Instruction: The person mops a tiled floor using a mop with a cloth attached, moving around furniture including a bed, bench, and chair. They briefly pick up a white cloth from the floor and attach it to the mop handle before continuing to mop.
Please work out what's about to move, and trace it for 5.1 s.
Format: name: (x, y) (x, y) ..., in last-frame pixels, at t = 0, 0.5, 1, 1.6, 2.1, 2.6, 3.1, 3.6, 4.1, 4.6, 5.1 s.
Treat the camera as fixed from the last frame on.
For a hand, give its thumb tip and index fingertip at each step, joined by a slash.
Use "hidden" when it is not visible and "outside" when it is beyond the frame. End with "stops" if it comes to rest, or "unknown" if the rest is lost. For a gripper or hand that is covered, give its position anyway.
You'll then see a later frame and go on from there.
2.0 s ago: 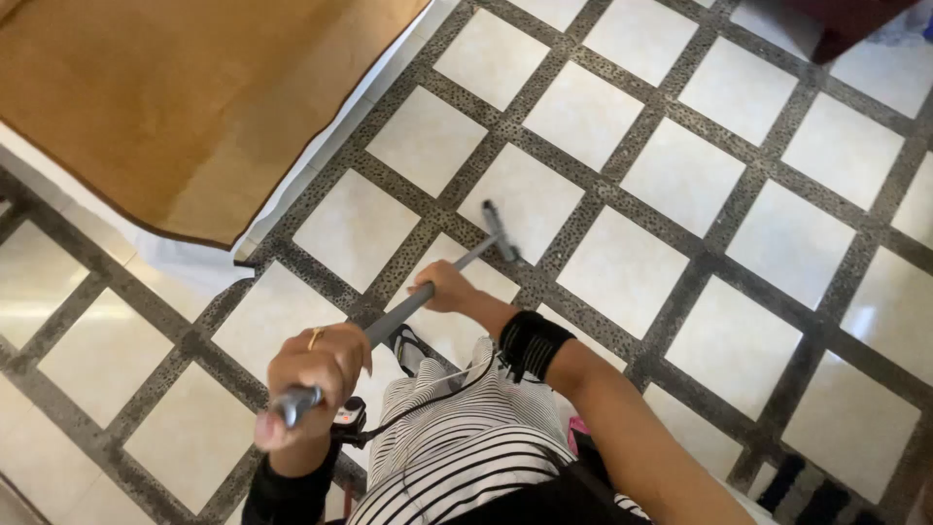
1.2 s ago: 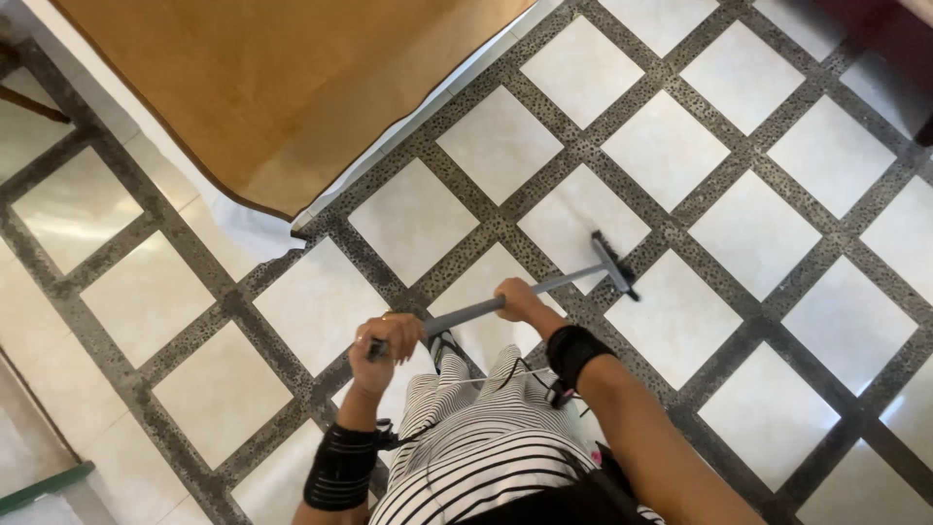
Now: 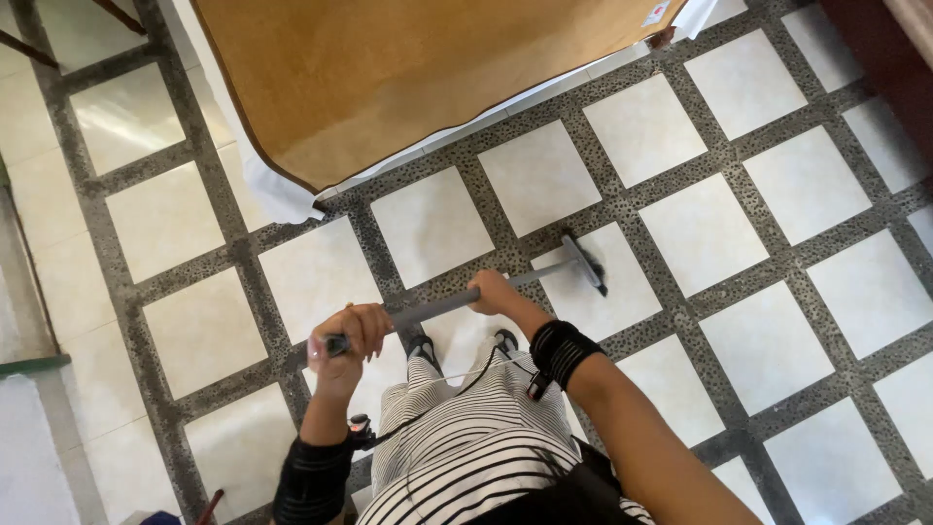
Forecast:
gray broom with yellow band and black bristles: (461, 299) (392, 317) (518, 326) (486, 347) (542, 327) (401, 348) (428, 295) (209, 359) (327, 289) (216, 322) (303, 283)
left hand: (305, 340)/(355, 350) (375, 444)/(378, 428) (423, 354)/(440, 375) (453, 496)/(448, 472) (438, 370)/(457, 386) outside (264, 319)/(304, 339) outside (156, 376)/(210, 382) outside/(64, 471) (169, 399)/(230, 390)
right hand: (473, 302)/(480, 300) (367, 303)/(392, 303) (516, 322)/(527, 321) (450, 328)/(474, 329) (525, 317)/(535, 322) (361, 340)/(391, 333) (441, 294)/(453, 290) (225, 371)/(264, 343) (364, 285)/(373, 281) (259, 326)/(284, 306) (307, 291)/(341, 280)

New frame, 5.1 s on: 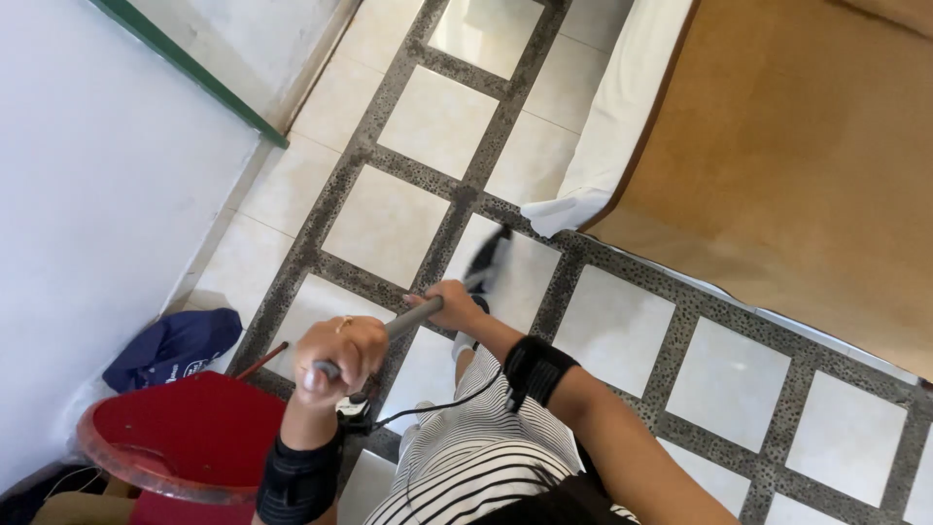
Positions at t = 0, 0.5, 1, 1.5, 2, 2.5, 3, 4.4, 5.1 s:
gray broom with yellow band and black bristles: (424, 309) (426, 329) (370, 323) (424, 362) (395, 352) (460, 350) (385, 304) (340, 121) (368, 114)
left hand: (311, 372)/(342, 382) (282, 419)/(330, 411) (308, 421)/(324, 419) (316, 427)/(349, 431) (271, 510)/(308, 490) (341, 343)/(361, 372) (339, 403)/(345, 391) (118, 72)/(198, 130) (286, 114)/(305, 129)
right hand: (406, 301)/(435, 310) (408, 333)/(432, 336) (358, 308)/(390, 309) (420, 349)/(439, 354) (382, 324)/(405, 333) (463, 346)/(474, 351) (368, 291)/(398, 294) (346, 159)/(373, 170) (370, 144)/(398, 145)

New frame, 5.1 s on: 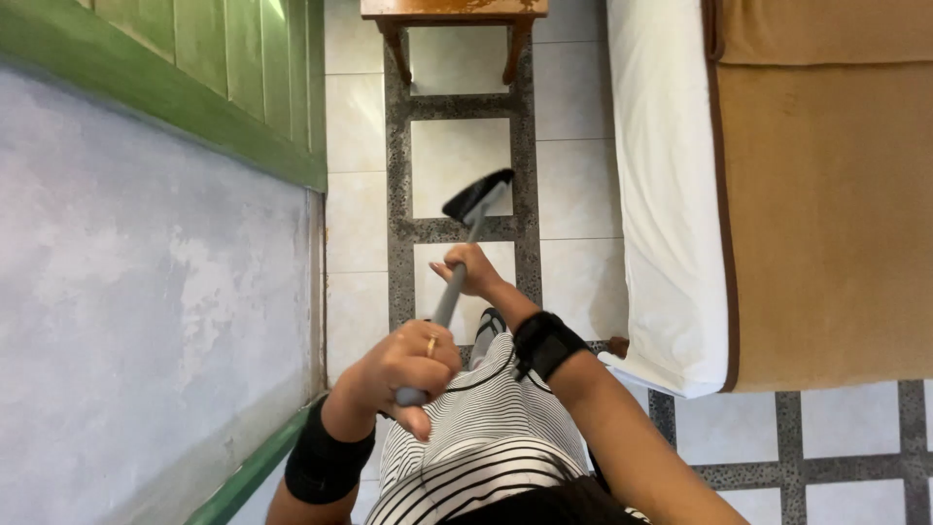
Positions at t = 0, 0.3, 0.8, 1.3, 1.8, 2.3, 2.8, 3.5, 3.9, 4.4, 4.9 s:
gray broom with yellow band and black bristles: (453, 287) (487, 315) (503, 315) (542, 428) (585, 479) outside outside outside outside (545, 504) (573, 523)
left hand: (419, 436)/(414, 386) (403, 328)/(418, 335) (415, 412)/(425, 389) (500, 412)/(499, 403) (568, 436)/(562, 431) outside outside outside outside (574, 507)/(527, 472) outside
right hand: (432, 266)/(461, 270) (478, 315)/(494, 322) (478, 272)/(495, 304) (526, 400)/(525, 414) (578, 436)/(558, 452) (483, 479)/(455, 483) (572, 518)/(547, 514) (564, 428)/(553, 429) (523, 445)/(513, 472) (512, 455)/(513, 467) (546, 427)/(537, 440)

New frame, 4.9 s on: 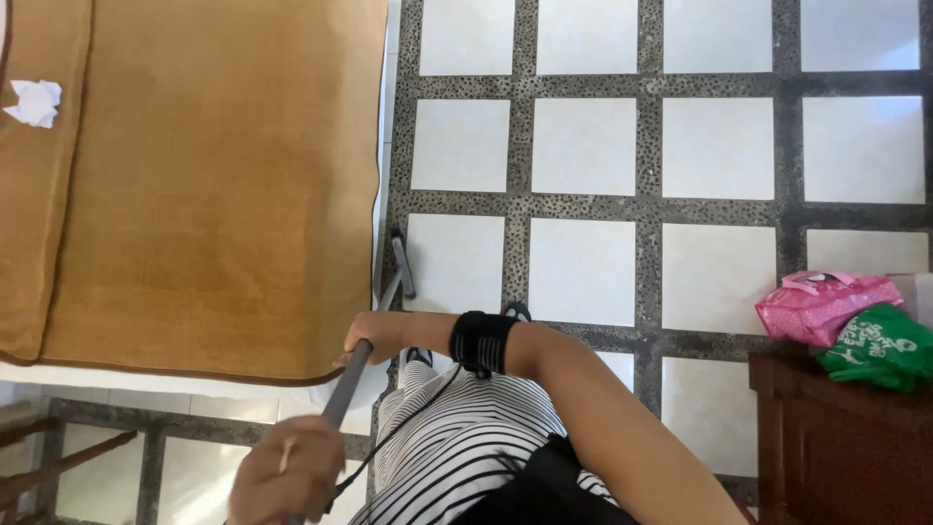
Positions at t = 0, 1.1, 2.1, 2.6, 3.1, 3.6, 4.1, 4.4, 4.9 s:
gray broom with yellow band and black bristles: (356, 365) (399, 321) (405, 301) (481, 261) (449, 305) (530, 242) (441, 283) (436, 307) (491, 244)
left hand: (313, 503)/(298, 505) outside/(394, 478) (475, 424)/(461, 418) (395, 339)/(431, 363) (536, 430)/(499, 430) (461, 303)/(486, 336) (492, 406)/(478, 416) (492, 375)/(487, 387) (405, 333)/(447, 354)
right hand: (346, 362)/(372, 351) (369, 301)/(401, 297) (375, 304)/(404, 297) (491, 257)/(501, 256) (421, 316)/(447, 307) (533, 249)/(535, 244) (412, 297)/(437, 287) (413, 318)/(428, 304) (490, 251)/(498, 240)

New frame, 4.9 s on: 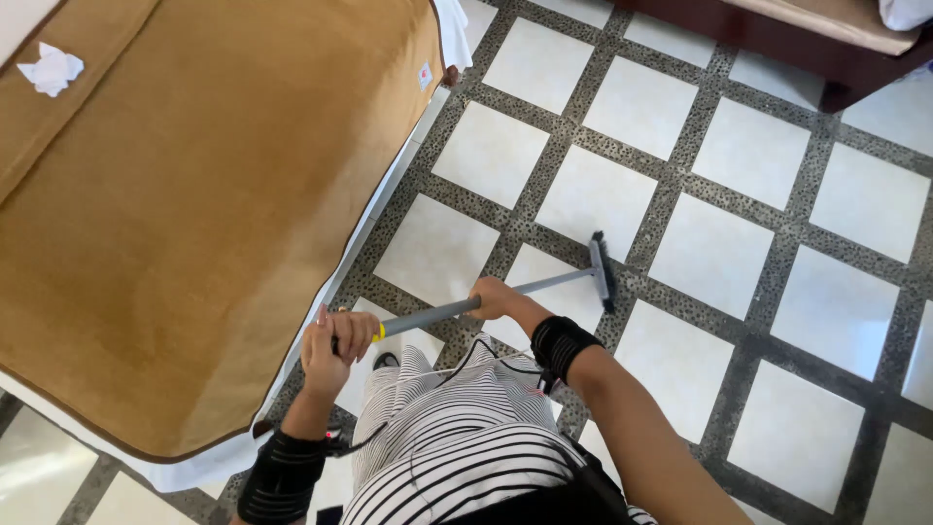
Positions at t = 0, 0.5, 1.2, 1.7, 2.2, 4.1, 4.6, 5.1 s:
gray broom with yellow band and black bristles: (461, 306) (441, 322) (495, 301) (414, 255) (526, 230) hidden hidden (472, 91)
left hand: (319, 310)/(337, 355) (494, 445)/(461, 439) (395, 301)/(403, 339) (324, 310)/(340, 322) (440, 200)/(448, 237) unknown
right hand: (466, 314)/(479, 311) (404, 307)/(430, 303) (498, 304)/(510, 303) (412, 256)/(427, 254) (534, 246)/(541, 246) (483, 124)/(492, 96) (480, 123)/(479, 111) (480, 110)/(479, 109)

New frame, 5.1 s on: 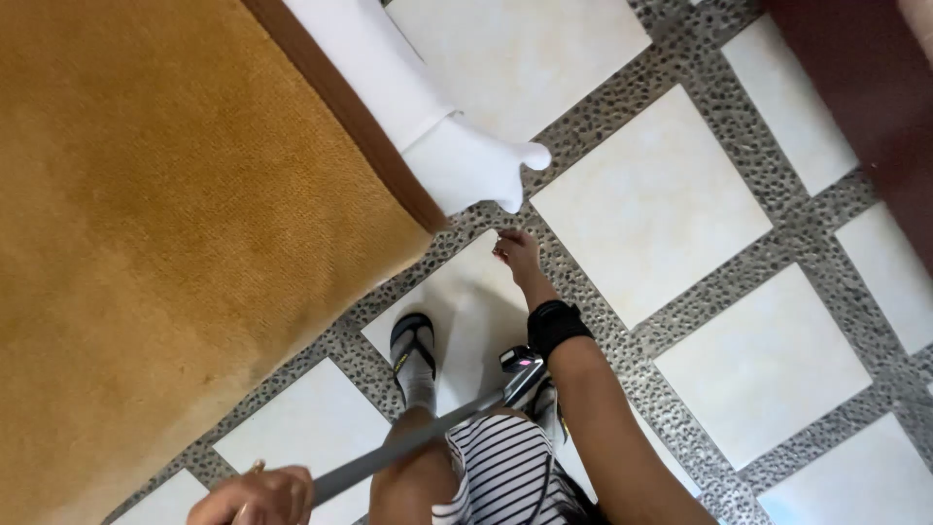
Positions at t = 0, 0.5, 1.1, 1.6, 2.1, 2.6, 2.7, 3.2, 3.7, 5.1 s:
gray broom with yellow band and black bristles: (372, 462) (409, 391) outside outside outside outside outside outside outside outside
small piece of debris: (500, 248) (639, 394) outside outside outside hidden hidden hidden hidden hidden
left hand: outside (492, 377)/(487, 401) outside outside outside outside outside outside outside outside
right hand: (499, 240)/(500, 233) (643, 385)/(645, 378) outside outside outside outside outside outside outside outside

